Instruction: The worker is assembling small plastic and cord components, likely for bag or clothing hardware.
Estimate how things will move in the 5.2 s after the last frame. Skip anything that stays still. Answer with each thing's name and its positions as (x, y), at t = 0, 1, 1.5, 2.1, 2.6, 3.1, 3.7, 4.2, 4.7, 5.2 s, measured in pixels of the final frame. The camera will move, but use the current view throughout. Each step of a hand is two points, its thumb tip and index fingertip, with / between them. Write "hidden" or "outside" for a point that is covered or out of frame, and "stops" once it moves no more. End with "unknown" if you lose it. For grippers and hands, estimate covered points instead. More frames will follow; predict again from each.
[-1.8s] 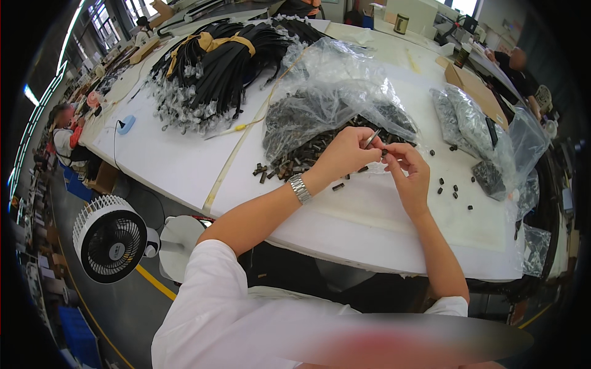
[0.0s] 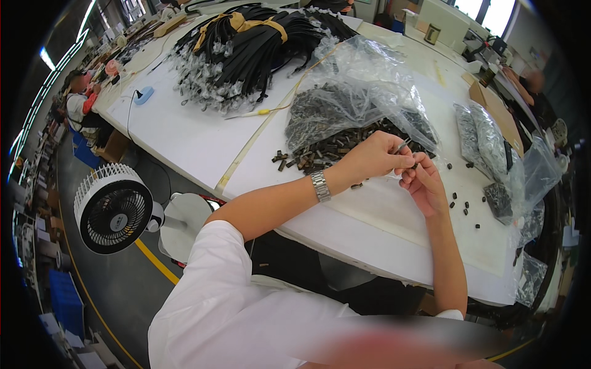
yellow-handled metal snips: (397, 150) (392, 149) (394, 150) (392, 151) (389, 146) (400, 167) (398, 164) (400, 163) (401, 162) hidden
left hand: (413, 162)/(408, 164) (408, 158)/(403, 163) (410, 160)/(405, 165) (410, 160)/(404, 165) (395, 149)/(397, 152) (405, 167)/(402, 163) (402, 166)/(396, 166) (399, 170)/(394, 164) (398, 170)/(392, 165) (399, 168)/(393, 168)

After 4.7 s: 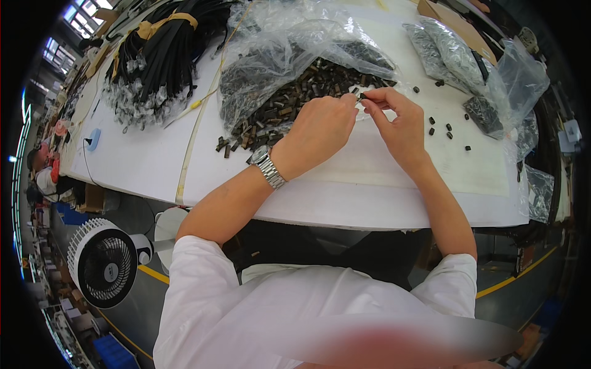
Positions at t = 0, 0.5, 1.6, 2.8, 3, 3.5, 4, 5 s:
yellow-handled metal snips: (356, 102) hidden hidden (348, 115) (349, 117) (337, 120) (349, 106) (349, 105)
small black loop piece: (361, 96) (363, 98) (361, 101) (359, 115) (360, 117) (368, 111) (360, 103) (362, 103)
left hand: (355, 112)/(347, 108) (355, 109)/(348, 112) (343, 110)/(345, 110) (346, 117)/(344, 124) (349, 121)/(341, 129) (360, 114)/(355, 129) (356, 110)/(353, 124) (358, 106)/(356, 121)
right hand: (368, 102)/(368, 95) (364, 102)/(368, 95) (362, 102)/(361, 93) (365, 110)/(359, 110) (368, 114)/(361, 115) (375, 106)/(366, 106) (370, 99)/(361, 104) (372, 99)/(365, 99)

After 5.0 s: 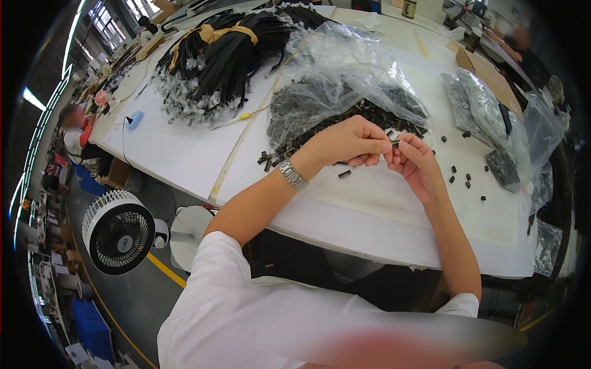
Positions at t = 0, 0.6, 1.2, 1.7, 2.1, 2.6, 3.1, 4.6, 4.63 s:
left hand: (391, 146)/(387, 159) (388, 145)/(380, 154) (380, 144)/(373, 150) (381, 146)/(375, 149) (393, 154)/(386, 167) (387, 148)/(380, 159) (388, 152)/(380, 164) (394, 152)/(386, 166) (395, 151)/(386, 166)
right hand: (404, 142)/(398, 141) (405, 140)/(403, 135) (392, 148)/(395, 141) (393, 150)/(395, 146) (406, 151)/(399, 147) (404, 144)/(396, 139) (403, 147)/(391, 145) (400, 154)/(399, 150) (400, 154)/(398, 149)

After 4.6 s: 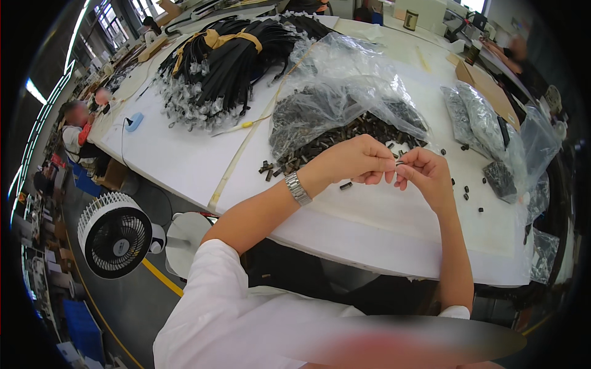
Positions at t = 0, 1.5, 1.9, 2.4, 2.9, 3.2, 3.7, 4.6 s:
yellow-handled metal snips: (388, 165) (368, 168) (378, 168) (382, 157) (386, 148) (388, 149) (385, 149) (374, 142)
small black loop piece: (399, 163) (398, 161) (399, 160) (428, 174) (451, 186) stops
small black loop piece: hidden hidden hidden hidden hidden hidden (405, 156) (387, 156)
left hand: (395, 165)/(386, 180) (395, 158)/(387, 176) (398, 162)/(390, 175) (396, 156)/(392, 168) (396, 150)/(393, 156) (397, 155)/(391, 163) (397, 157)/(392, 161) (387, 148)/(383, 153)
right hand: (400, 168)/(398, 163) (400, 163)/(398, 158) (403, 161)/(398, 156) (445, 177)/(445, 172) (396, 166)/(398, 157) (402, 162)/(402, 152) (409, 162)/(407, 150) (394, 161)/(395, 156)

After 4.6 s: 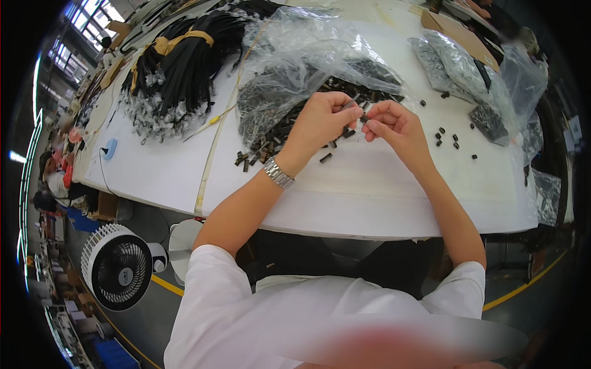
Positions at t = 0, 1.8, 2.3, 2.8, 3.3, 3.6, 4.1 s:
yellow-handled metal snips: (347, 106) (360, 121) (365, 123) (384, 131) (374, 128) (374, 109) (348, 120)
small black loop piece: (364, 118) (370, 123) (375, 123) hidden hidden hidden (369, 127)
left hand: (362, 110)/(359, 115) (360, 119)/(356, 116) (366, 123)/(364, 118) (371, 131)/(364, 130) (373, 132)/(365, 130) (386, 125)/(380, 127) (371, 134)/(365, 130)
right hand: (373, 121)/(372, 117) (367, 120)/(363, 121) (376, 120)/(371, 121) (396, 115)/(384, 114) (392, 118)/(386, 117) (398, 120)/(397, 121) (372, 128)/(375, 129)

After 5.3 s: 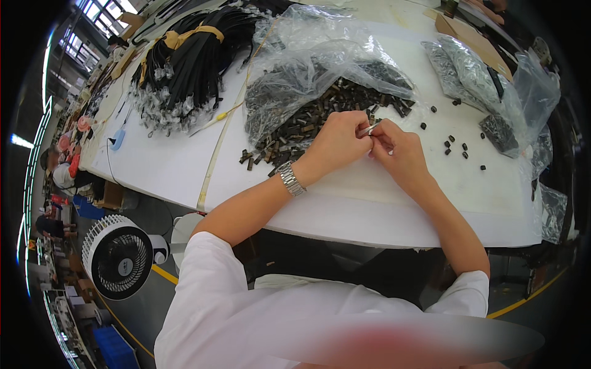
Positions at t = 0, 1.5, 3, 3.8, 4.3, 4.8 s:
yellow-handled metal snips: (366, 130) (361, 118) (375, 125) (307, 142) (377, 143) (371, 127)
small black loop piece: (371, 135) (384, 128) (386, 120) (377, 130) (387, 145) (381, 126)
left hand: (369, 140)/(360, 137) (383, 129)/(378, 128) (375, 129)/(384, 112) (364, 132)/(367, 131) (378, 142)/(375, 156) (379, 128)/(378, 142)
right hand: (374, 140)/(376, 136) (390, 126)/(387, 123) (390, 125)/(394, 122) (384, 136)/(380, 124) (391, 144)/(384, 139) (388, 130)/(384, 125)

